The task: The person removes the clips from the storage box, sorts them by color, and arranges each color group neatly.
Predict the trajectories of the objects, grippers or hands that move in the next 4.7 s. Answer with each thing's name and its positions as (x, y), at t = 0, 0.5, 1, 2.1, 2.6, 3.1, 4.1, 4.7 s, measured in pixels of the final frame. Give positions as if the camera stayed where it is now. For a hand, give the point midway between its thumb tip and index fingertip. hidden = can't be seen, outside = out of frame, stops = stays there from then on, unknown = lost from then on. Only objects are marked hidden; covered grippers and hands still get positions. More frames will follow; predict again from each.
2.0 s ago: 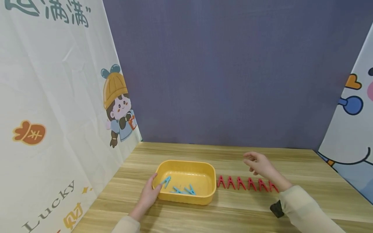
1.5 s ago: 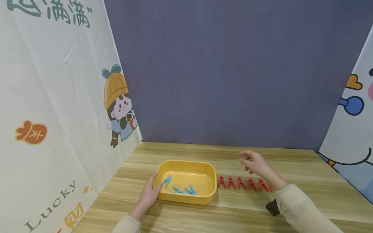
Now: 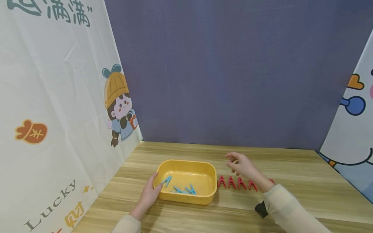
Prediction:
right hand: (227, 161) (223, 162) (220, 164) (212, 167) (208, 169) (203, 172) (197, 179) (192, 184)

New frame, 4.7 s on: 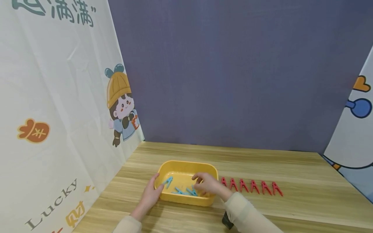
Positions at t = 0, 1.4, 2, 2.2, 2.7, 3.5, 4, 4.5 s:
blue clothespin: (192, 192) (189, 192) (188, 193) (188, 193) (188, 193) (193, 179) (202, 174) (208, 173)
right hand: (194, 186) (194, 196) (191, 198) (193, 199) (192, 196) (194, 180) (201, 174) (207, 172)

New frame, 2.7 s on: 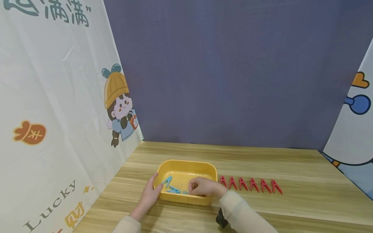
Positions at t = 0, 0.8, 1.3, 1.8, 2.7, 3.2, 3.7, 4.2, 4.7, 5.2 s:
blue clothespin: (186, 192) (192, 178) (201, 173) (207, 173) (215, 175) (221, 179) (223, 182) (224, 187) (224, 192) (225, 195)
right hand: (191, 196) (193, 179) (200, 173) (205, 171) (215, 173) (220, 176) (223, 180) (224, 185) (224, 190) (225, 193)

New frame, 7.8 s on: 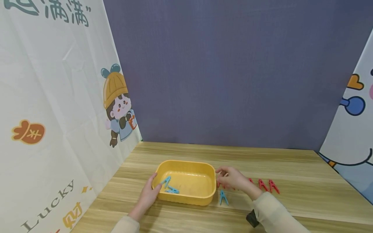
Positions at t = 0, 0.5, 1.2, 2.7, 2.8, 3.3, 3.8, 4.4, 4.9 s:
right hand: (218, 177) (214, 175) (207, 176) (194, 179) (193, 180) (190, 183) (187, 187) (182, 192) (180, 195)

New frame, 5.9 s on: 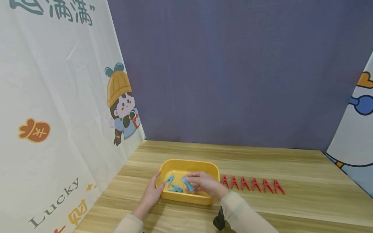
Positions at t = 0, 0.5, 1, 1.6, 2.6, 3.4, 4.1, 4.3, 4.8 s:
blue clothespin: (188, 184) (194, 178) (198, 177) (204, 175) (214, 172) (217, 173) (220, 174) (221, 175) (223, 176)
right hand: (186, 180) (191, 175) (195, 174) (200, 175) (215, 173) (218, 175) (221, 176) stops

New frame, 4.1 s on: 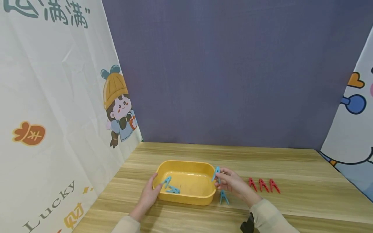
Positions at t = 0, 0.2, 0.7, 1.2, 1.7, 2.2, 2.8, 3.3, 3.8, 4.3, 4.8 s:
blue clothespin: (217, 174) (217, 175) (220, 175) (222, 177) (227, 179) (229, 181) (232, 184) (233, 187) (234, 191) (234, 196) (234, 198)
right hand: (218, 176) (219, 176) (220, 176) (223, 178) (228, 180) (230, 180) (232, 181) (233, 184) (233, 189) (233, 194) (233, 197)

